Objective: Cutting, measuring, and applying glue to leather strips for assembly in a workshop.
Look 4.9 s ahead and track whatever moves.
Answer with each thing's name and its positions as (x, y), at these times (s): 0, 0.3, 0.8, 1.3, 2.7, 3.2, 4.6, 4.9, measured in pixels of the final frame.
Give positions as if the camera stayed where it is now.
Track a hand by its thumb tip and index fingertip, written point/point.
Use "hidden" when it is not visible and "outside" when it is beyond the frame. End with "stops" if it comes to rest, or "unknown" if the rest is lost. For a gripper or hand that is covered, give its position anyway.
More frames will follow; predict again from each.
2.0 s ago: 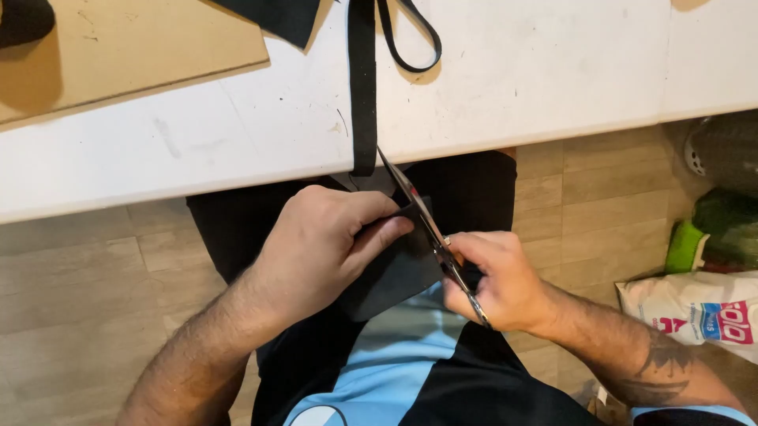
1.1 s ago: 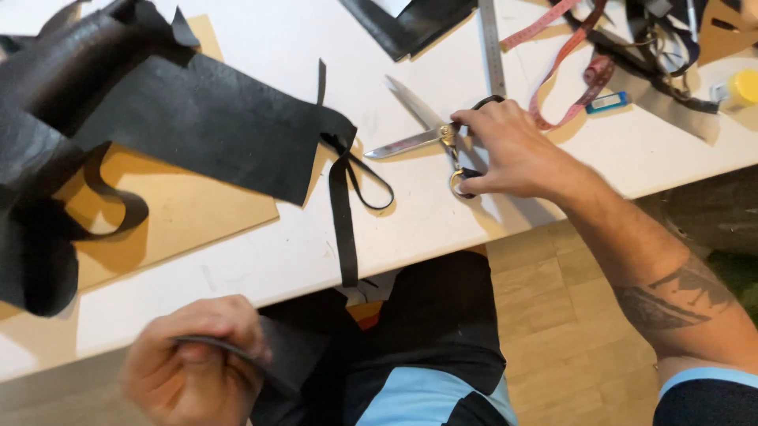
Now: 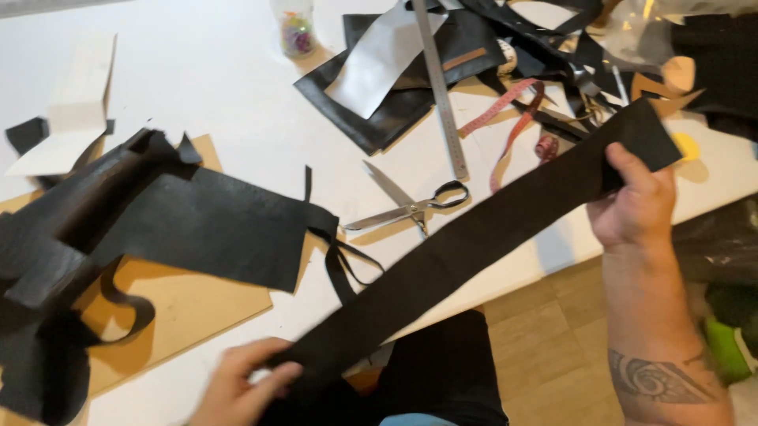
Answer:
wide black textured leather strip: (468, 246) (373, 251) (409, 241) (438, 218) (372, 253) (375, 249) (376, 229) hidden
silver and dark gray lining strip: (379, 59) (379, 59) (379, 59) (367, 45) (255, 131) (282, 142) (378, 274) (372, 259)
left hand: (295, 371)/(293, 351) (203, 268)/(196, 260) (419, 164)/(426, 147) (438, 36)/(434, 19) (134, 112)/(156, 120) (259, 165)/(240, 119) (256, 297)/(274, 265) (243, 261)/(246, 245)
right hand: (612, 146)/(634, 124) (534, 202)/(538, 208) (521, 212)/(523, 218) (536, 212)/(533, 210) (538, 207)/(543, 203) (549, 199)/(559, 190) (532, 216)/(539, 216) (535, 211)/(541, 215)

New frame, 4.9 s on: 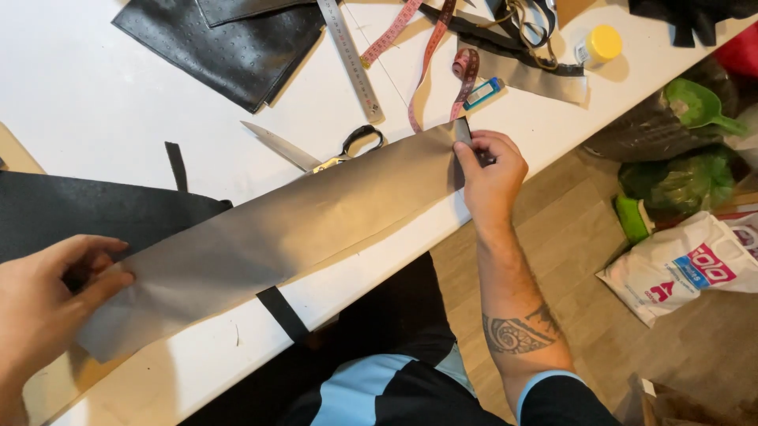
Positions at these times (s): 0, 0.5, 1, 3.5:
silver and dark gray lining strip: (290, 234) (326, 218) (325, 219) (162, 304)
left hand: (127, 274)/(125, 253) (121, 312)/(65, 288) (93, 287)/(59, 267) outside
right hand: (461, 144)/(468, 148) (476, 137)/(487, 141) (477, 139)/(487, 142) (132, 14)/(114, 7)

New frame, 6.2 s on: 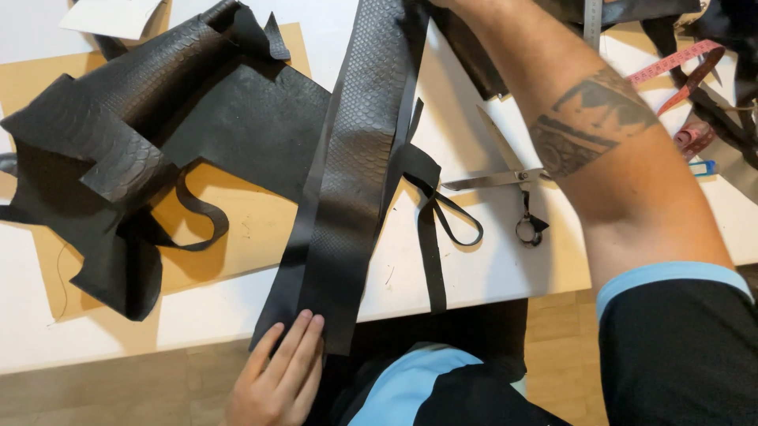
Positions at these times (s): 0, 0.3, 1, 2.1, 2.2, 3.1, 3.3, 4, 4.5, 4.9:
wide black textured leather strip: (359, 160) (353, 172) (337, 215) (336, 221) (334, 217) (336, 227) (329, 228) (332, 209) (342, 204) (344, 203)
silver and dark gray lining strip: (315, 178) (309, 191) (303, 230) (302, 228) (301, 224) (303, 216) (299, 213) (298, 211) (305, 202) (305, 205)
left hand: (323, 359)/(323, 347) (319, 381)/(297, 362) (290, 339)/(278, 338) (310, 335)/(300, 335) (306, 332)/(296, 334) (299, 342)/(297, 342) (284, 344)/(292, 344) (279, 349)/(294, 366) (289, 339)/(290, 347) (290, 341)/(290, 364)

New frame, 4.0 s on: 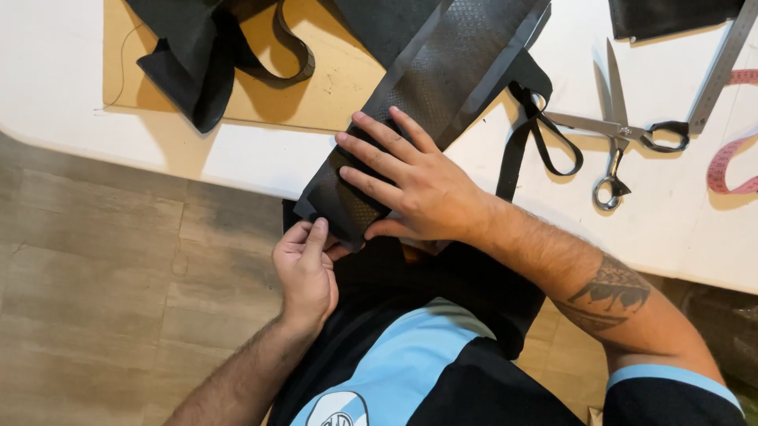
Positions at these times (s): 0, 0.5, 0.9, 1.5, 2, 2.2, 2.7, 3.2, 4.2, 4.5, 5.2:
large metal scissors with black handles: (621, 131) (621, 131) (624, 132) (649, 155) (542, 275) (459, 305) (411, 274) (408, 269) (393, 263) (391, 260) (412, 302)
wide black textured leather strip: (432, 83) (426, 96) (430, 93) (423, 97) (420, 102) (425, 99) (428, 101) stops
silver and dark gray lining strip: (397, 73) (389, 81) (390, 82) (377, 99) (377, 99) (382, 96) (384, 101) (386, 104) (389, 103) stops
left hand: (321, 219)/(330, 241) (330, 216)/(327, 224) (331, 217)/(324, 240) (336, 236)/(342, 242) (344, 234)/(348, 241) (345, 234)/(347, 239) (349, 236)/(353, 242) (350, 236)/(355, 242) (351, 240)/(355, 244) (350, 240)/(353, 244) (281, 214)/(284, 205)
right hand: (356, 243)/(342, 171) (411, 241)/(411, 178) (619, 187)/(663, 117) (658, 211)/(672, 165) (588, 363)/(544, 293) (467, 354)/(468, 323) (414, 306)/(412, 285) (415, 301)/(414, 282) (402, 294)/(405, 280) (402, 289)/(406, 276) (421, 330)/(419, 303)

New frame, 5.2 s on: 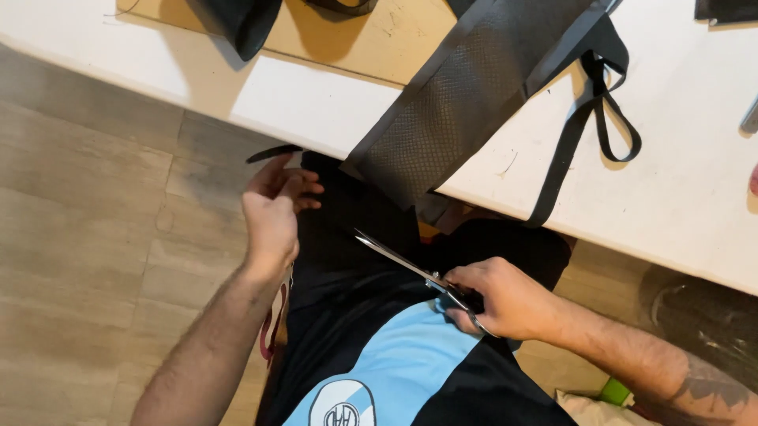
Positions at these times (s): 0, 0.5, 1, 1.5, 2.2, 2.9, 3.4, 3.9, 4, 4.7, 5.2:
large metal scissors with black handles: (435, 282) (461, 272) (463, 268) (449, 258) (686, 177) (710, 135) (716, 134) stops
wide black textured leather strip: (480, 71) (472, 73) (472, 75) (471, 73) (487, 45) outside outside outside outside outside outside
silver and dark gray lining strip: (436, 62) (427, 62) (426, 65) (424, 63) (453, 24) outside outside outside outside outside outside
left hand: (299, 176)/(302, 167) (382, 194)/(377, 179) (390, 205)/(365, 188) (392, 208)/(369, 193) (366, 196)/(353, 210) outside outside outside outside outside outside
right hand: (444, 311)/(441, 283) (469, 304)/(466, 280) (470, 301)/(466, 280) (455, 290)/(451, 267) (652, 217)/(696, 199) (729, 176)/(750, 166) (748, 164)/outside outside outside outside outside

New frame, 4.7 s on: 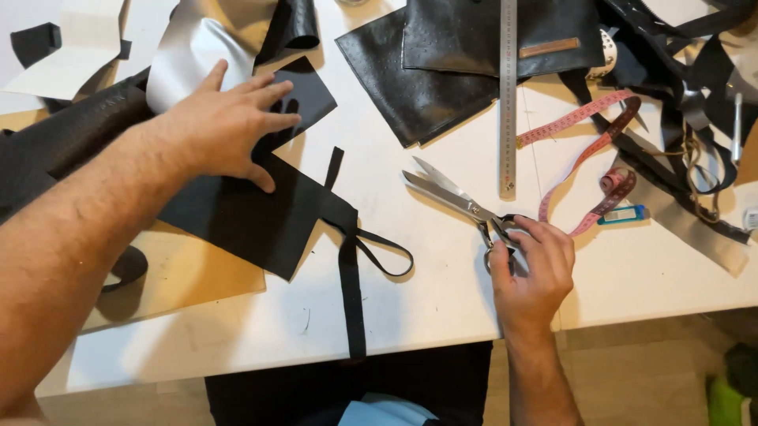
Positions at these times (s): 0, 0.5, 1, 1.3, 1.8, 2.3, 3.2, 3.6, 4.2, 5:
silver and dark gray lining strip: (207, 53) (182, 59) (188, 63) (187, 66) (205, 71) (226, 76) stops
large irregular black leather piece: (107, 154) (107, 154) (107, 154) (107, 154) (107, 154) (107, 154) (92, 177) (75, 200) (103, 186) (161, 253)
left hand: (268, 185)/(295, 110) (287, 155)/(282, 105) (283, 160)/(299, 112) (287, 141)/(294, 121) unknown
right hand: (502, 237)/(509, 234) (509, 239)/(516, 236) (507, 238)/(517, 235) (503, 237)/(514, 236) (506, 236)/(510, 233) (504, 238)/(506, 236) (500, 238)/(505, 235) (470, 257)/(476, 256) (283, 268)/(277, 270) (367, 336)/(355, 328)

